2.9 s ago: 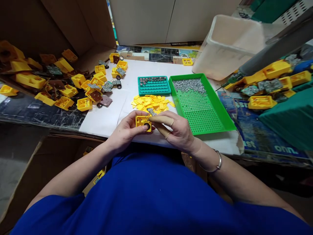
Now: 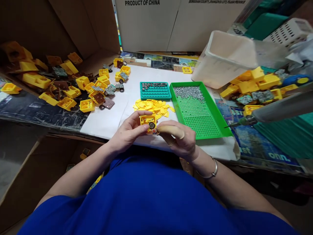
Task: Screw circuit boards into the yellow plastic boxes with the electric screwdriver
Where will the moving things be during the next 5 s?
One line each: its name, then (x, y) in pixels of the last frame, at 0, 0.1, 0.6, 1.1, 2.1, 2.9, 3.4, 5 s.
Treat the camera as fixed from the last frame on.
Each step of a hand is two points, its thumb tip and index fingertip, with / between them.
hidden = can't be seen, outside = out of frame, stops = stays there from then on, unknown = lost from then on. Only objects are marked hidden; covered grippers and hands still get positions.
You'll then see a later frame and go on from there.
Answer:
yellow plastic box with circuit board: (148, 123) (148, 125) (147, 122) (148, 123) (147, 121) (146, 124) (150, 126) (163, 131)
grey electric screwdriver: (286, 108) (286, 108) (286, 108) (286, 108) (286, 108) (286, 108) (286, 108) (300, 37)
left hand: (151, 126)/(152, 115) (152, 127)/(152, 117) (152, 125)/(153, 118) (145, 124)/(152, 115) (152, 125)/(152, 114) (147, 126)/(152, 116) (152, 127)/(156, 121) (163, 130)/(168, 124)
right hand: (159, 133)/(156, 132) (157, 134)/(153, 132) (155, 131)/(148, 128) (151, 121)/(146, 118) (156, 131)/(149, 130) (148, 121)/(147, 117) (150, 124)/(152, 123) (275, 62)/(288, 40)

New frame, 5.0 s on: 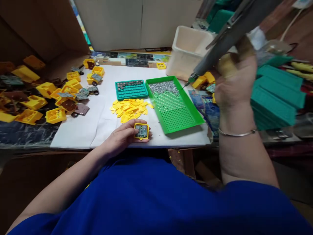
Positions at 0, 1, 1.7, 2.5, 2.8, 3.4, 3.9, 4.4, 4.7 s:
yellow plastic box with circuit board: (141, 131) (148, 126) stops
grey electric screwdriver: (235, 33) (220, 51) hidden (192, 79) (188, 77) (185, 79) (187, 78) (181, 80) (184, 79)
left hand: (141, 130)/(146, 124) (148, 126)/(151, 119) (147, 127)/(151, 119) stops
right hand: (220, 56)/(226, 36) (181, 72)/(178, 80) (167, 87)/(170, 92) (158, 87)/(159, 95) (166, 92)/(163, 99) (168, 89)/(162, 96) (163, 95)/(164, 102) (168, 90)/(165, 96) (168, 89)/(165, 96)

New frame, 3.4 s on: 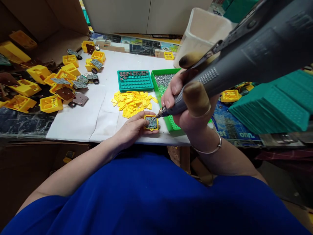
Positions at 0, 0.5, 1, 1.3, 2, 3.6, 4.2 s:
right hand: (192, 78)/(175, 88) (184, 86)/(177, 95) (190, 80)/(180, 87) (188, 78)/(179, 88) (193, 78)/(183, 86) unknown

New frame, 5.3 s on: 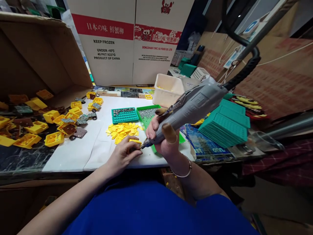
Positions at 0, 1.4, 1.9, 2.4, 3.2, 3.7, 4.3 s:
yellow plastic box with circuit board: (135, 143) (133, 150) (134, 148) (113, 151) (106, 149) (111, 148) (113, 153)
grey electric screwdriver: (188, 111) (164, 111) (162, 101) (181, 105) stops
left hand: (141, 151)/(140, 153) (135, 147)/(135, 143) (136, 146)/(137, 141) (117, 147)/(118, 144) (111, 155)/(106, 142) (119, 155)/(112, 141) (114, 148)/(115, 144)
right hand: (162, 124)/(159, 120) (138, 126)/(140, 127) (138, 122)/(138, 123) unknown

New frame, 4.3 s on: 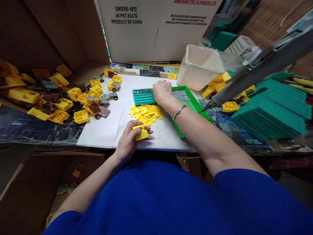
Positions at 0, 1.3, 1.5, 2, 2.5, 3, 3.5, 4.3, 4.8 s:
yellow plastic box with circuit board: (141, 133) (142, 132) (144, 136) (144, 132) (152, 126) (147, 128) (146, 129) (152, 133) (157, 135)
small flat yellow cover: hidden hidden hidden hidden (161, 123) (157, 120) (156, 122) (157, 127) (158, 132)
left hand: (143, 129)/(141, 125) (148, 136)/(145, 128) (145, 131)/(146, 129) (147, 128)/(146, 126) (158, 123)/(156, 121) (151, 123)/(149, 122) (150, 125)/(148, 123) (155, 128)/(154, 126) (160, 139)/(161, 130)
right hand: (155, 90)/(153, 92) (141, 129)/(142, 118) (152, 115)/(151, 115) (163, 115)/(161, 120) (160, 122)/(164, 124) (161, 122)/(158, 122) (159, 126)/(154, 124) (160, 128)/(156, 126) (156, 134)/(155, 128)

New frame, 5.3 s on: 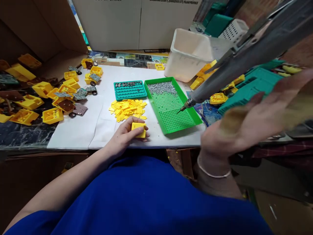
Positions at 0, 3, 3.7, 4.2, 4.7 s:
grey electric screwdriver: (245, 59) (215, 82) (205, 80) (197, 79) (197, 79)
yellow plastic box: hidden hidden (7, 41) (48, 78) (24, 75)
left hand: (146, 128)/(144, 125) (56, 91)/(60, 96) outside (43, 65)/(44, 70) (33, 69)/(28, 71)
right hand: (196, 105)/(185, 82) (199, 73)/(216, 59) unknown

